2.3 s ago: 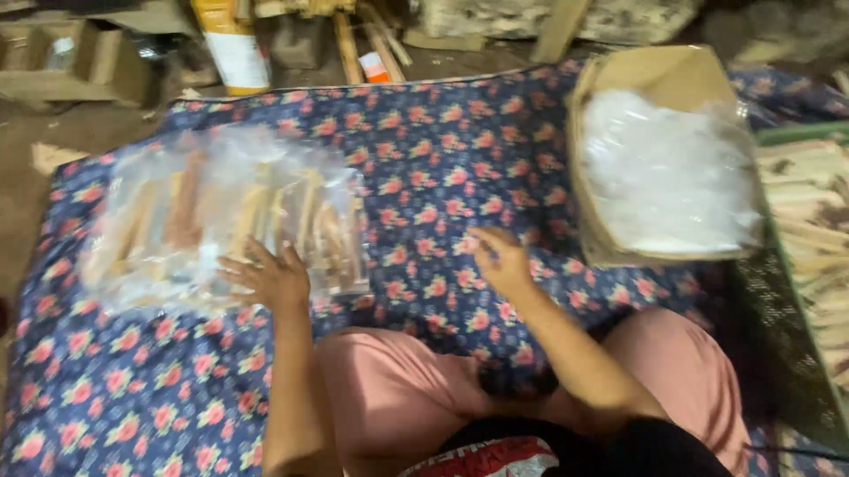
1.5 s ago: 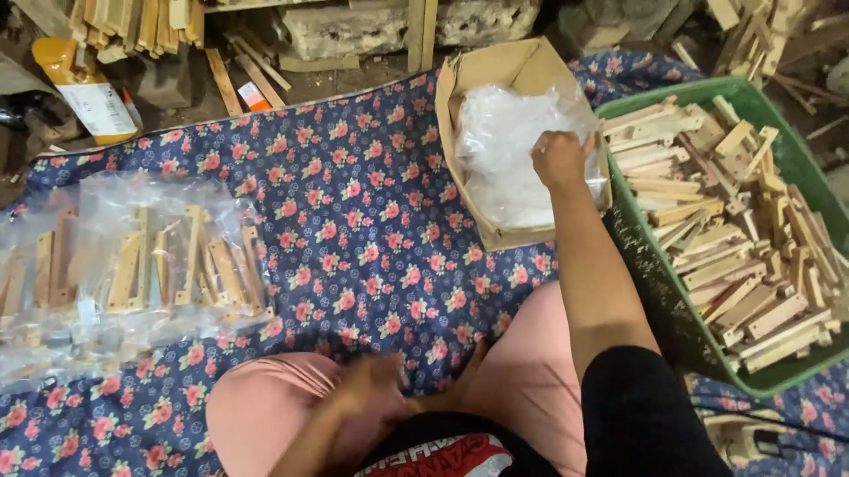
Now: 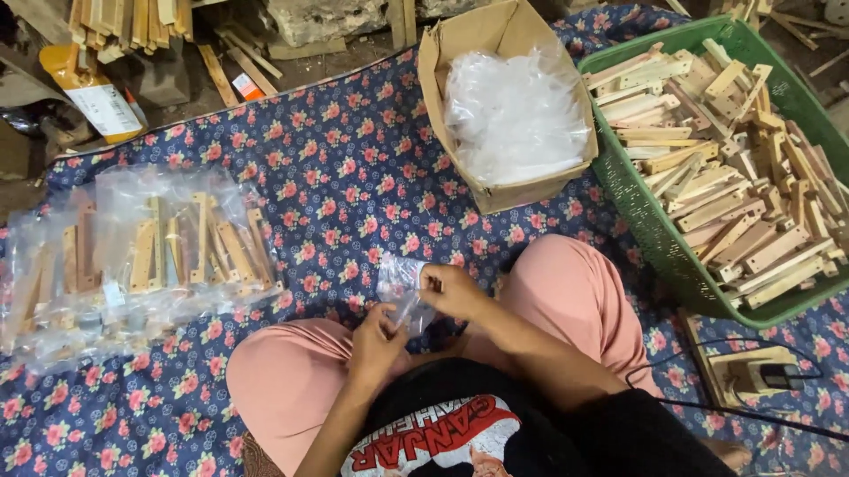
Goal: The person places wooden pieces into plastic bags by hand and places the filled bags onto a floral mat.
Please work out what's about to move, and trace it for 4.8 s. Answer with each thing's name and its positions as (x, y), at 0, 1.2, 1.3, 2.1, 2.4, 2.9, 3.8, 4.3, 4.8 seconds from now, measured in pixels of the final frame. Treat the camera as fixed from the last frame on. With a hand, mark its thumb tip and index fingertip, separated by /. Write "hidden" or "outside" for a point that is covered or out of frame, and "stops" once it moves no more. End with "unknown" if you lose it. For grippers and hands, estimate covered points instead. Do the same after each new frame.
clear plastic bag: (403, 291) (416, 239) (420, 238) (420, 238) (417, 240) (416, 240) (402, 235) (409, 274) (382, 298)
bunch of drilled wooden sticks: hidden hidden hidden hidden hidden (689, 159) (479, 247) (455, 235) (395, 285)
left hand: (405, 332)/(396, 315) (414, 231)/(414, 219) (416, 231)/(417, 217) (418, 239)/(417, 229) (417, 241)/(415, 226) (413, 241)/(410, 231) (392, 214)/(393, 209) (401, 238)/(403, 230) (374, 255)/(383, 249)
right hand: (422, 297)/(427, 293) (683, 192)/(687, 194) (678, 191)/(685, 192) (635, 159)/(666, 150) (697, 136)/(684, 148) (681, 156)/(678, 155) (523, 244)/(515, 225) (491, 222)/(489, 219) (400, 306)/(394, 290)

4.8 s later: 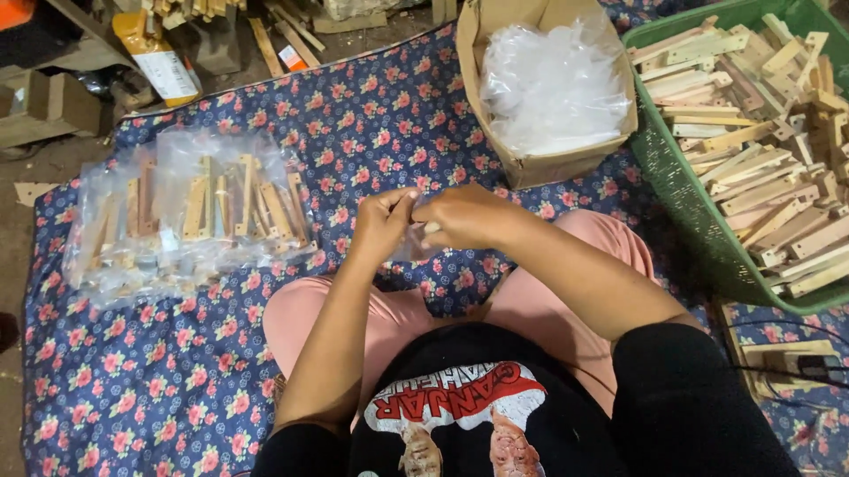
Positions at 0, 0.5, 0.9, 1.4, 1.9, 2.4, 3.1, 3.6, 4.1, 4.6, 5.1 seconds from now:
clear plastic bag: (414, 238) (374, 232) (410, 251) (415, 241) (434, 254) (410, 218) (397, 215) (346, 198) (261, 197) (269, 187) (269, 187)
bunch of drilled wooden sticks: (427, 225) (379, 226) (416, 255) (405, 265) (430, 268) (408, 235) (383, 236) (341, 215) (257, 195) (268, 182) (268, 182)
left hand: (408, 198)/(418, 193) (350, 200)/(357, 194) (398, 282)/(411, 251) (413, 281)/(412, 277) (421, 283)/(419, 273) (422, 246)/(416, 235) (400, 281)/(404, 265) (347, 256)/(341, 254) (264, 214)/(247, 216) (277, 339)/(256, 331) (318, 402)/(312, 366)
right hand: (432, 245)/(426, 230) (401, 235)/(388, 239) (377, 199)/(373, 200) (429, 164)/(423, 164) (454, 224)/(454, 223) (403, 234)/(401, 236) (389, 58)/(384, 57) (335, 121)/(345, 119) (347, 204)/(348, 211) (580, 189)/(580, 186) (653, 261)/(656, 266)

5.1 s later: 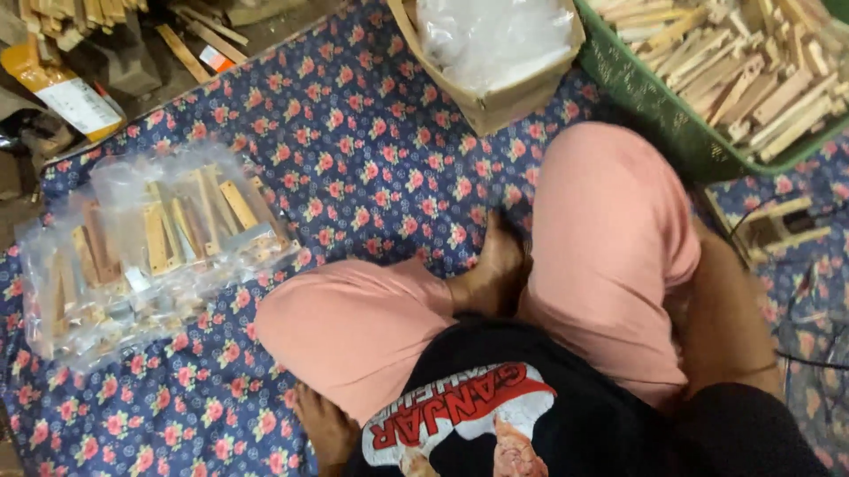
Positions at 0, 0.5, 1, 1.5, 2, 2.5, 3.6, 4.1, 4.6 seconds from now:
cardboard box of plastic bags: (488, 40) (488, 40) (488, 40) (488, 40) (488, 40) (488, 40) (493, 17) (472, 11) (475, 0)
clear plastic bag: hidden hidden hidden hidden hidden outside (412, 234) (430, 196) (433, 162)
left hand: (343, 411)/(329, 378) (353, 394)/(328, 375) (267, 376)/(257, 361) (231, 258)/(242, 262) (456, 251)/(454, 254) (457, 269)/(451, 255) (403, 218)/(406, 212) (428, 191)/(421, 181) (430, 158)/(431, 152)
right hand: (635, 192)/(637, 197) (567, 216)/(566, 218) (531, 164)/(527, 165) (612, 42)/(602, 45) (489, 96)/(474, 87) (486, 2)/(491, 18) (501, 90)/(530, 83) (540, 79)/(553, 65) (438, 160)/(441, 149)

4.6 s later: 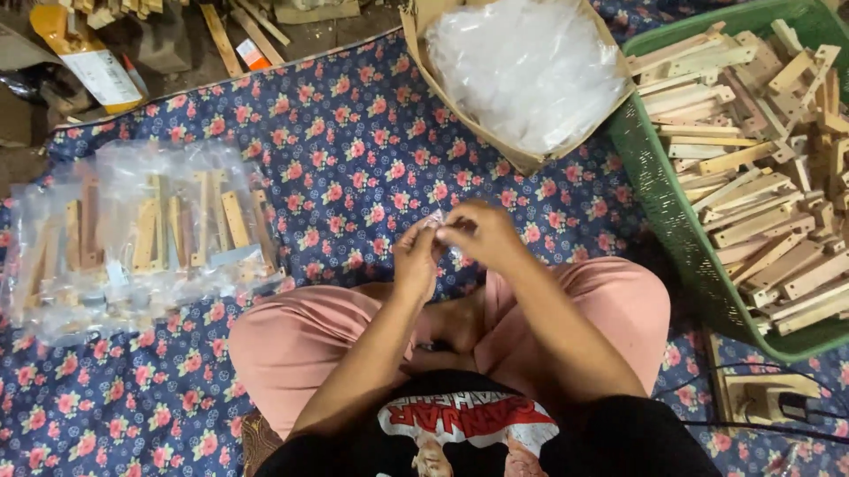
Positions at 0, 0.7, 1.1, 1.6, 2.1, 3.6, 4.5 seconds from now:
clear plastic bag: (436, 232) (436, 256) (443, 256) (483, 220) (433, 223) (396, 223) (384, 239)
bunch of drilled wooden sticks: hidden hidden hidden hidden hidden (778, 149) (479, 290)
left hand: (435, 225)/(438, 216) (412, 261)/(413, 237) (424, 243)/(424, 231) (454, 204)/(459, 198) (385, 248)/(388, 257) (434, 270)/(426, 244) (421, 264)/(421, 254)
right hand: (441, 234)/(446, 225) (439, 247)/(439, 241) (457, 245)/(448, 239) (499, 195)/(497, 188) (721, 181)/(731, 169) (754, 166)/(758, 162) (493, 287)/(479, 271)

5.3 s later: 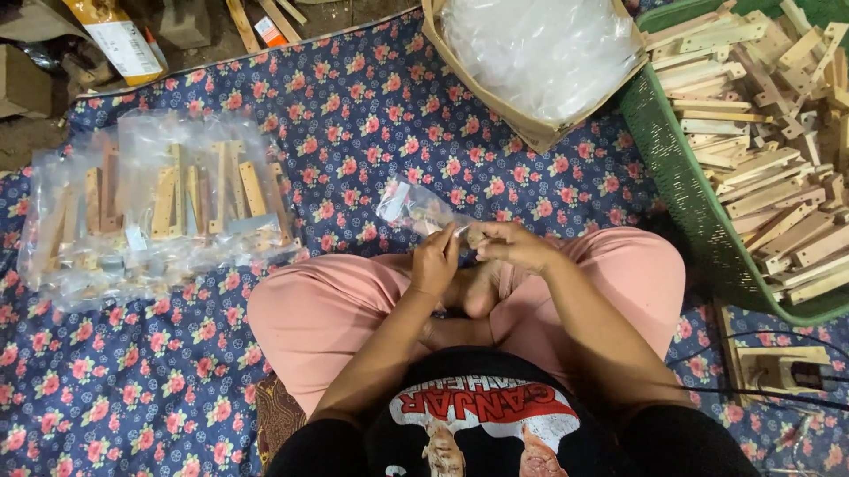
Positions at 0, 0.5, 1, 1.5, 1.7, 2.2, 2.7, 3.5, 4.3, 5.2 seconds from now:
clear plastic bag: (422, 215) (453, 224) (487, 236) (468, 230) (467, 235) (430, 247) (446, 241) (461, 199) (454, 232) (436, 230)
bunch of drilled wooden sticks: (444, 227) (454, 230) (464, 251) (449, 246) (450, 250) (428, 260) (447, 262) (442, 232) (448, 248) (433, 241)
left hand: (456, 238)/(456, 223) (442, 209)/(448, 194) (396, 240)/(424, 240) (360, 247)/(368, 242) (366, 254)/(367, 249) (364, 257)/(366, 255) (364, 253)/(383, 255) (411, 286)/(424, 277) (395, 286)/(374, 268) (448, 304)/(445, 297)
right hand: (480, 251)/(472, 229) (458, 255)/(455, 232) (541, 251)/(532, 245) (556, 218)/(536, 216) (561, 219)/(522, 210) (506, 237)/(500, 232) (498, 208)/(515, 233) (482, 155)/(504, 161) (443, 210)/(463, 223) (434, 259)/(429, 246)

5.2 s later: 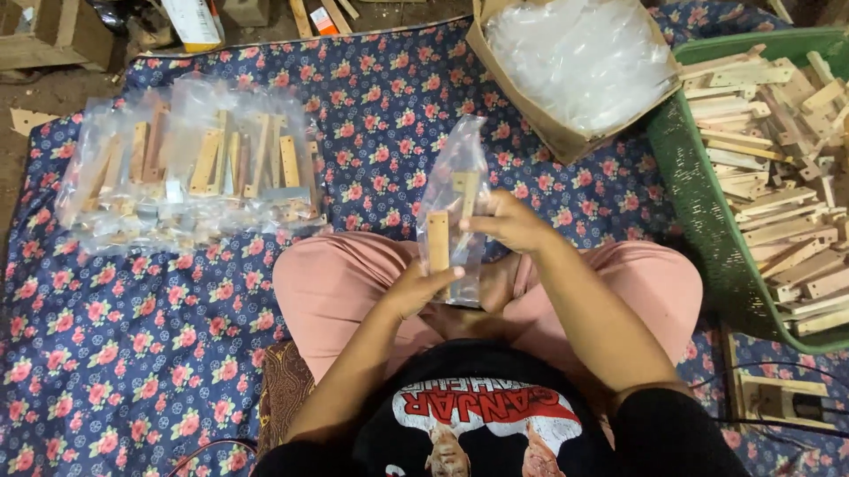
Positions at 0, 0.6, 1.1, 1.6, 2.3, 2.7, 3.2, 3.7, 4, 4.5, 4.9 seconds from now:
clear plastic bag: (454, 215) (466, 189) (371, 161) (278, 169) (261, 158) stops
bunch of drilled wooden sticks: (451, 223) (454, 209) (359, 187) (262, 165) (253, 158) stops
clear plastic bag: hidden hidden hidden hidden hidden hidden (609, 38) (613, 48) (620, 93) (605, 104) (614, 98)
left hand: (461, 277)/(458, 272) (428, 266)/(423, 250) (329, 234)/(326, 222) (236, 193)/(241, 195) (261, 172)/(232, 151) (360, 194)/(330, 170) (407, 211)/(395, 189) (405, 205)/(395, 187) (418, 202)/(409, 184) (615, 118)/(601, 108) (598, 84)/(605, 80)
right hand: (458, 226)/(454, 214) (489, 115)/(498, 132) (409, 112)/(412, 103) (254, 135)/(265, 117) (328, 142)/(322, 122) (570, 32)/(575, 19) (564, 1)/(571, 0) (635, 56)/(651, 44) (659, 111)/(648, 124) (619, 103)/(614, 118) (641, 99)/(637, 115)

